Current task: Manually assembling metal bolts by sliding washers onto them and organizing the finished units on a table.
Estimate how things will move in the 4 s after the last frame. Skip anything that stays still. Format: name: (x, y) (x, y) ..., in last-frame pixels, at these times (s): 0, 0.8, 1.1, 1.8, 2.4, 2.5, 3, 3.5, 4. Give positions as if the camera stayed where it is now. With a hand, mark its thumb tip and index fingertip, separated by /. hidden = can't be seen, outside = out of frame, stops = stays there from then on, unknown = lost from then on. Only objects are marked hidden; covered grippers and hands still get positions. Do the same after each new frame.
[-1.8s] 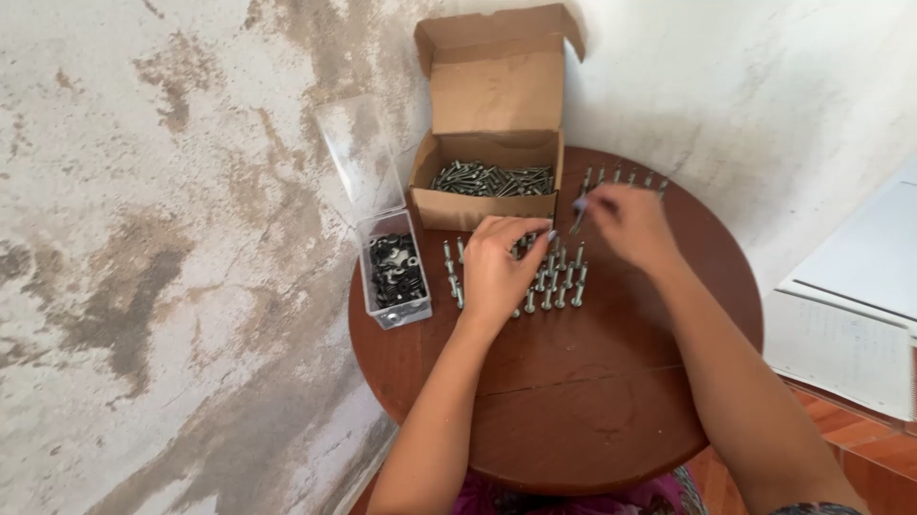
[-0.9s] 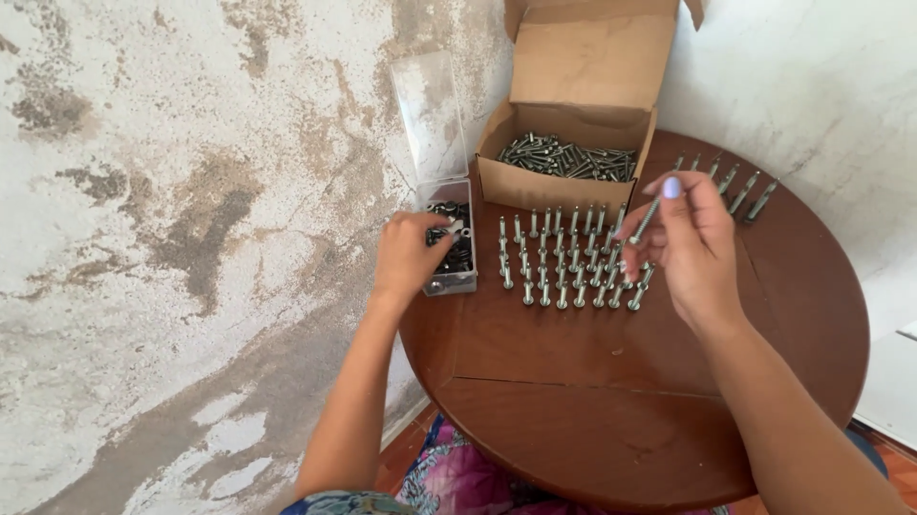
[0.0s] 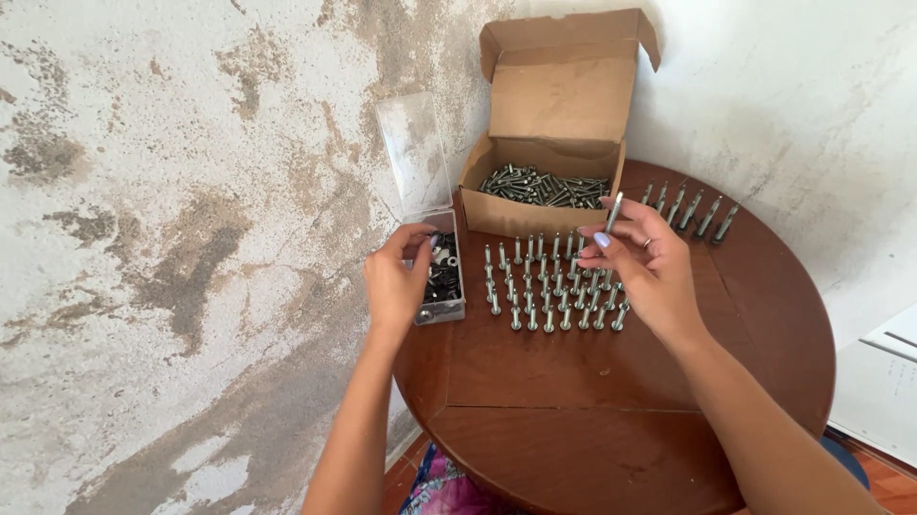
silver hex-head bolt: (612, 217) (598, 218) (590, 216) (584, 210) (575, 206) (574, 206) (571, 207) stops
small black washer: (434, 239) (573, 202) (569, 199) (573, 200) (557, 194) stops
left hand: (428, 245)/(434, 231) (564, 205)/(566, 193) (560, 203)/(568, 193) (564, 211)/(565, 191) (551, 200)/(554, 183) stops
right hand: (604, 236)/(606, 200) (601, 226)/(605, 212) (600, 224)/(601, 214) (604, 214)/(606, 197) (586, 223)/(590, 207) (585, 223)/(588, 208) (584, 223)/(581, 215) (580, 228)/(587, 210) (586, 221)/(568, 227)

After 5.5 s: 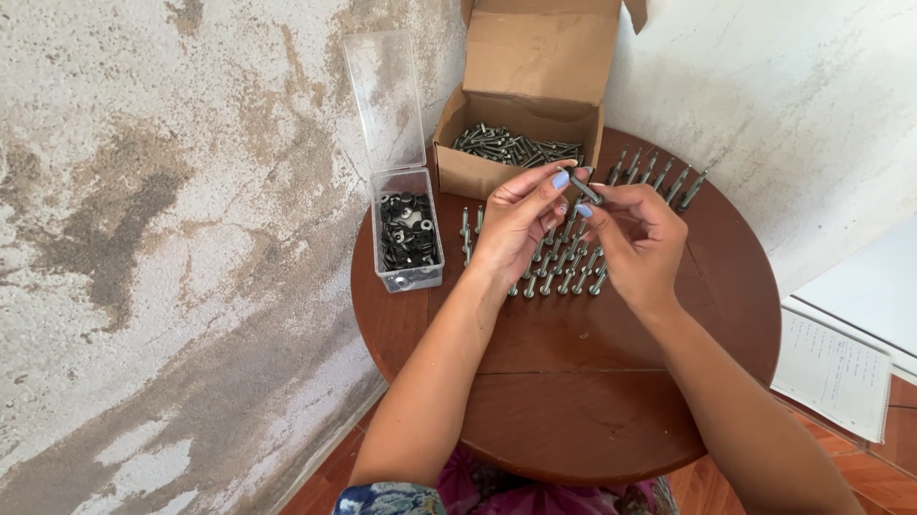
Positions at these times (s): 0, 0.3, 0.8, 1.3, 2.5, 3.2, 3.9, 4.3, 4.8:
right hand: (588, 205)/(596, 192) (596, 201)/(583, 203) (598, 198)/(595, 185) (599, 198)/(603, 189) (589, 206)/(601, 184) (614, 187)/(586, 207) (588, 206)/(594, 194) (606, 196)/(589, 206) (612, 191)/(590, 206)

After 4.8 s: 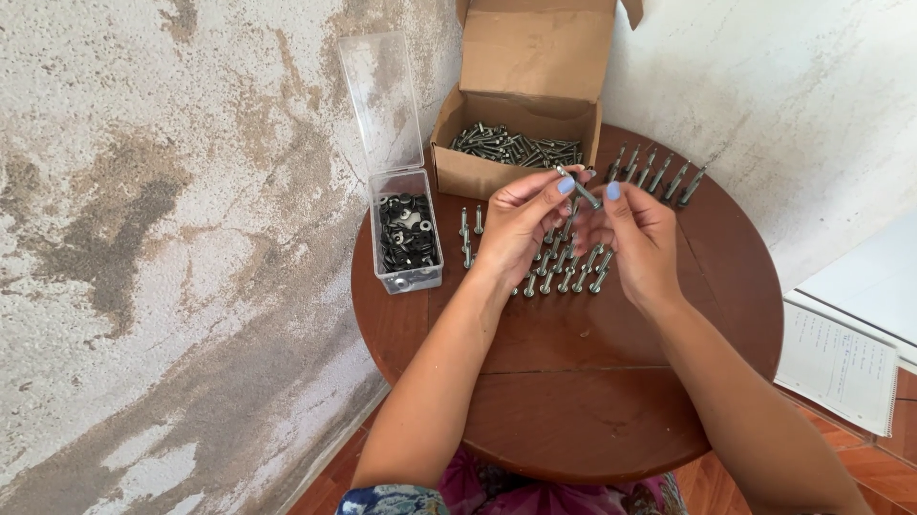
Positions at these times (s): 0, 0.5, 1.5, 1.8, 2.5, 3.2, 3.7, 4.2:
right hand: (611, 186)/(589, 201) (591, 200)/(592, 193) (615, 188)/(597, 193) (596, 196)/(603, 183) (622, 176)/(596, 227) (588, 207)/(600, 195) (590, 202)/(597, 196) (620, 185)/(593, 220)

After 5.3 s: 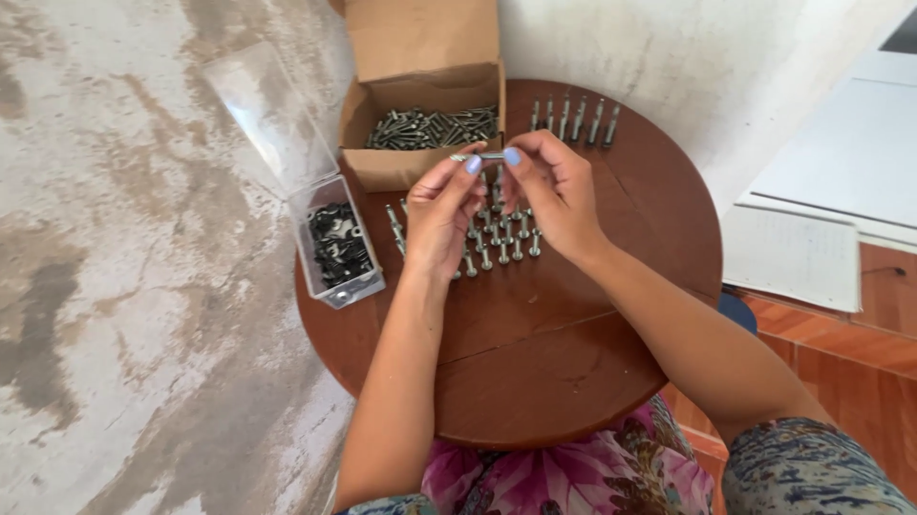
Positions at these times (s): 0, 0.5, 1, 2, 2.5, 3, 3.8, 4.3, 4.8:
right hand: (512, 151)/(501, 156) (495, 170)/(496, 155) (498, 168)/(494, 156) (496, 171)/(500, 153) (507, 160)/(496, 167) (515, 151)/(496, 168) (502, 165)/(496, 162) (519, 149)/(501, 187) (489, 176)/(496, 153)

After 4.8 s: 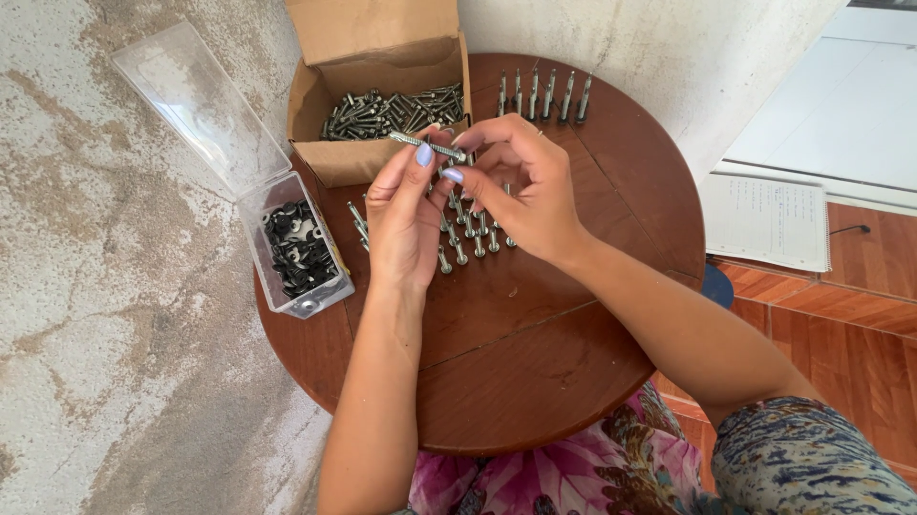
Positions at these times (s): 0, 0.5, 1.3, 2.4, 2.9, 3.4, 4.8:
small black washer: (428, 145) (433, 145) (421, 142) (449, 149) (435, 143) (442, 145) (444, 145)
left hand: (427, 155)/(429, 132) (434, 157)/(436, 134) (420, 154)/(425, 132) (452, 160)/(453, 139) (435, 155)/(434, 132) (442, 159)/(442, 136) (446, 158)/(443, 136)
right hand: (456, 169)/(463, 143) (463, 165)/(459, 162) (455, 167)/(452, 151) (479, 145)/(463, 173) (460, 165)/(464, 144) (471, 156)/(459, 151) (465, 159)/(469, 139)

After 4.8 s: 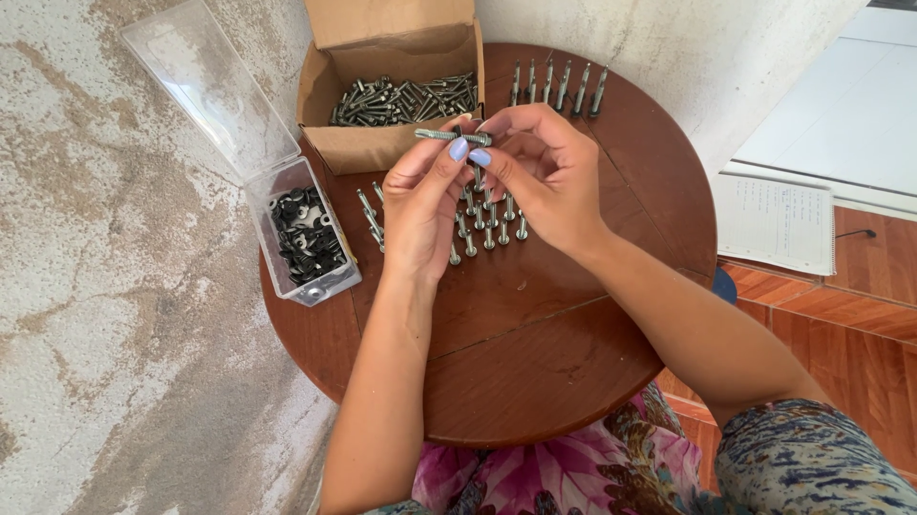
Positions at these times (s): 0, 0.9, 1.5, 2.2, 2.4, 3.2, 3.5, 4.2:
silver hex-head bolt: (453, 136) (466, 141) (451, 136) (469, 147) (460, 142) (451, 142) (456, 144) (449, 138)
small black washer: (458, 134) (473, 140) (458, 134) (479, 146) (468, 140) (464, 140) (468, 144) (456, 136)
left hand: (460, 148)/(457, 126) (481, 156)/(478, 129) (460, 147)/(457, 125) (491, 161)/(485, 133) (475, 155)/(475, 131) (468, 154)/(468, 133) (476, 158)/(479, 136) (457, 148)/(462, 136)
right hand: (480, 150)/(485, 130) (507, 120)/(476, 163) (481, 146)/(480, 132) (511, 121)/(481, 155) (502, 127)/(477, 159) (489, 143)/(480, 141) (496, 122)/(474, 171) (481, 154)/(485, 124)

